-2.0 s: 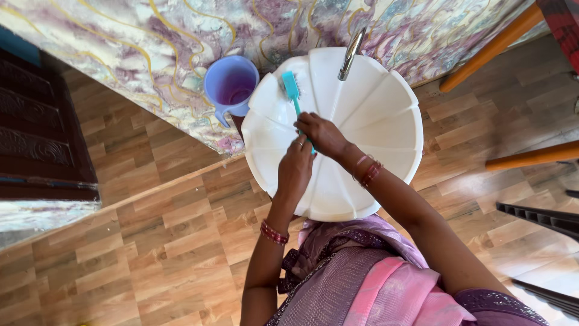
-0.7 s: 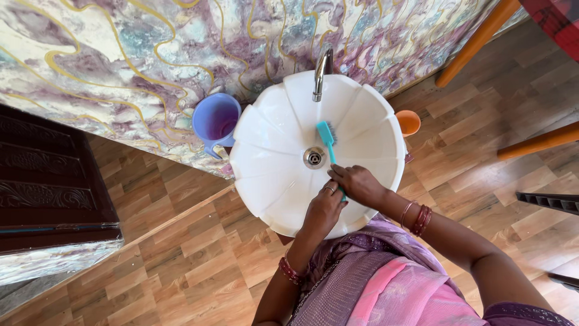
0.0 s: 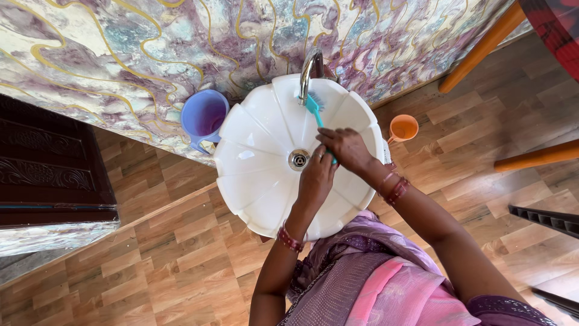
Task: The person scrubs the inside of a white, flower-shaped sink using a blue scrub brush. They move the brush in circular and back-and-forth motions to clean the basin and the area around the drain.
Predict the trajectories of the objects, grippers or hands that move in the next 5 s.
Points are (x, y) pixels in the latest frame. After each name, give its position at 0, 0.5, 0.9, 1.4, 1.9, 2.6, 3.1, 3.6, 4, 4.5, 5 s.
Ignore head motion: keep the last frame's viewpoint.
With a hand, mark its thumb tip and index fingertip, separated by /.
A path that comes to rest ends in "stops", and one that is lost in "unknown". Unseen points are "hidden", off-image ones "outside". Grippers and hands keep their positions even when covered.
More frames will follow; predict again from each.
turquoise scrub brush: (320, 123) (361, 136) (360, 140) (381, 163) (363, 171) (372, 197) (362, 213) (357, 219) (344, 220) (335, 226) (319, 221)
left hand: (337, 164)/(329, 157) (384, 184)/(379, 171) (388, 181)/(383, 169) (426, 190)/(415, 179) (406, 182)/(397, 172) (419, 221)/(403, 211) (407, 243)/(394, 235) (394, 259)/(384, 245) (374, 249)/(366, 235) (377, 250)/(369, 238) (373, 239)/(358, 232)
right hand: (330, 151)/(322, 141) (377, 167)/(364, 152) (378, 172)/(362, 153) (410, 184)/(391, 163) (394, 177)/(374, 166) (404, 207)/(385, 195) (391, 225)/(375, 215) (386, 234)/(369, 226) (362, 230)/(350, 222) (365, 237)/(348, 224) (346, 227)/(336, 217)

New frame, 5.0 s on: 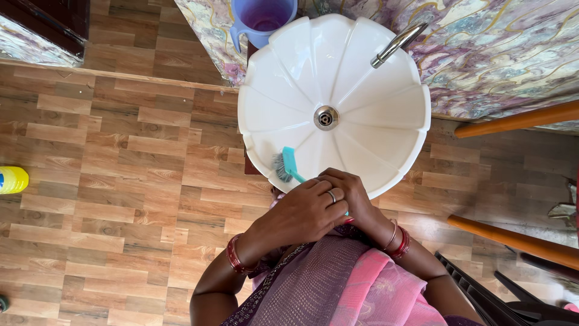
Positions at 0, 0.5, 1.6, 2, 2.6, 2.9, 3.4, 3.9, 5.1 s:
turquoise scrub brush: (301, 179) (298, 174) (316, 145) (301, 122) (319, 126) (306, 121) (310, 144) (315, 167) (344, 153)
left hand: (346, 221)/(334, 208) (334, 220)/(326, 209) (332, 196)/(326, 191) (321, 180)/(319, 173) (322, 173)/(318, 166) (323, 175)/(314, 170) (335, 194)/(322, 184) (343, 218)/(332, 196) (347, 204)/(337, 192)
right hand: (322, 198)/(318, 184) (312, 197)/(306, 178) (313, 165)/(317, 159) (301, 147)/(304, 140) (308, 146)/(312, 141) (302, 147)/(306, 139) (315, 173)/(313, 156) (321, 196)/(318, 179) (336, 178)/(334, 162)

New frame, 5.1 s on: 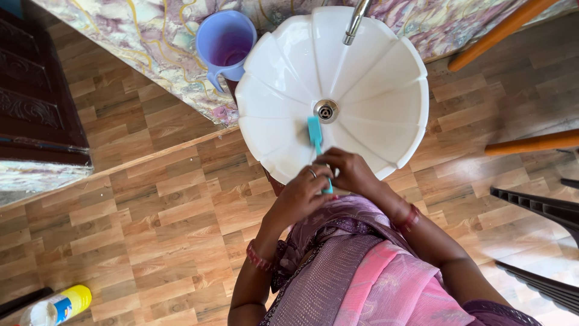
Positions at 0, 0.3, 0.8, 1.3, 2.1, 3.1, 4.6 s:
turquoise scrub brush: (318, 150) (332, 176) (352, 181) (361, 181) (332, 141) (334, 133) (338, 138)
left hand: (339, 198)/(326, 190) (348, 226)/(335, 212) (364, 232)/(349, 215) (369, 234)/(356, 219) (357, 187)/(345, 182) (372, 162)/(358, 160) (384, 147)/(374, 139)
right hand: (324, 175)/(315, 162) (338, 206)/(330, 190) (358, 212)/(351, 198) (365, 215)/(357, 197) (342, 168)/(332, 156) (352, 151)/(338, 138) (366, 139)/(354, 133)

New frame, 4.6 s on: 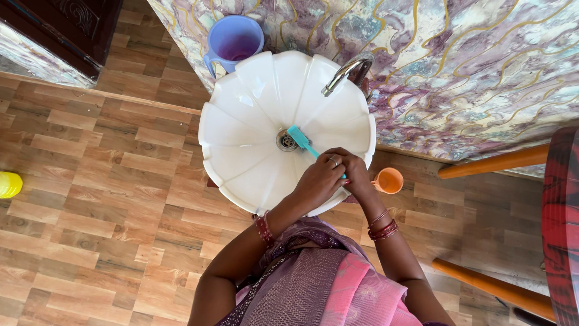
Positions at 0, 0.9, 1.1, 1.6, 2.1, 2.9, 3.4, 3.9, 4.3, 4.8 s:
turquoise scrub brush: (314, 152) (306, 134) (301, 136) (302, 134) (302, 135) (294, 122) (286, 122) (272, 121) (260, 128) (253, 145)
left hand: (346, 180)/(341, 169) (317, 179)/(316, 172) (315, 184)/(314, 180) (312, 184)/(309, 177) (307, 185)/(305, 178) (306, 168)/(304, 162) (293, 167)/(291, 164) (286, 169)/(284, 164) (276, 175)/(280, 169) (282, 184)/(278, 179)
right hand: (336, 165)/(328, 154) (313, 176)/(307, 150) (311, 181)/(301, 155) (309, 170)/(299, 152) (305, 166)/(298, 151) (302, 152)/(294, 135) (290, 150)/(284, 137) (280, 152)/(273, 140) (272, 159)/(266, 145) (273, 180)/(263, 157)

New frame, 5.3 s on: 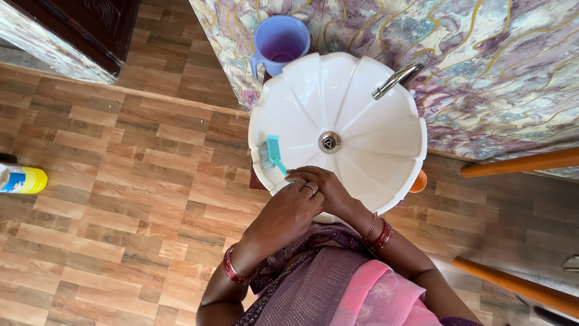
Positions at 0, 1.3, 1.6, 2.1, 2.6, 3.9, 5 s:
turquoise scrub brush: (282, 168) (309, 164) (312, 155) (321, 152) (331, 157) (347, 171) (371, 146)
left hand: (318, 209)/(311, 205) (327, 185)/(320, 177) (334, 186)/(326, 176) (341, 181)/(334, 172) (349, 176)/(342, 169) (365, 197)/(357, 186) (389, 167)/(383, 157)
right hand: (304, 202)/(292, 179) (320, 186)/(316, 169) (325, 180)/(318, 166) (334, 175)/(330, 165) (338, 178)/(340, 167) (359, 192)/(359, 182) (372, 160)/(378, 149)

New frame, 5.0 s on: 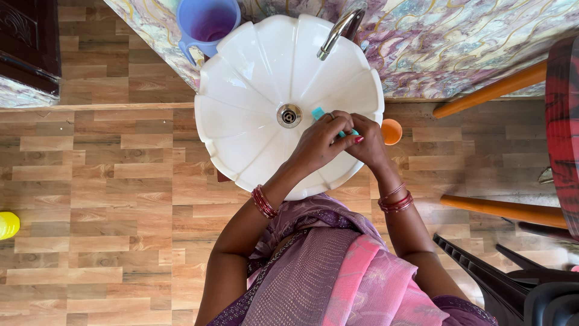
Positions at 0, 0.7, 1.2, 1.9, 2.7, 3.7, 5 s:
turquoise scrub brush: (333, 122) (353, 119) (369, 97) (326, 134) (357, 139) (333, 144) (335, 167)
left hand: (355, 141)/(347, 133) (370, 137)/(358, 129) (381, 149)/(372, 138) (368, 156)/(362, 142) (392, 172)/(387, 158) (367, 164)/(356, 156) (327, 178)/(324, 170)
right hand: (338, 136)/(341, 123) (357, 135)/(360, 120) (363, 127)/(366, 111) (342, 149)/(337, 132) (366, 150)/(365, 142) (351, 156)/(349, 143) (322, 172)/(327, 160)

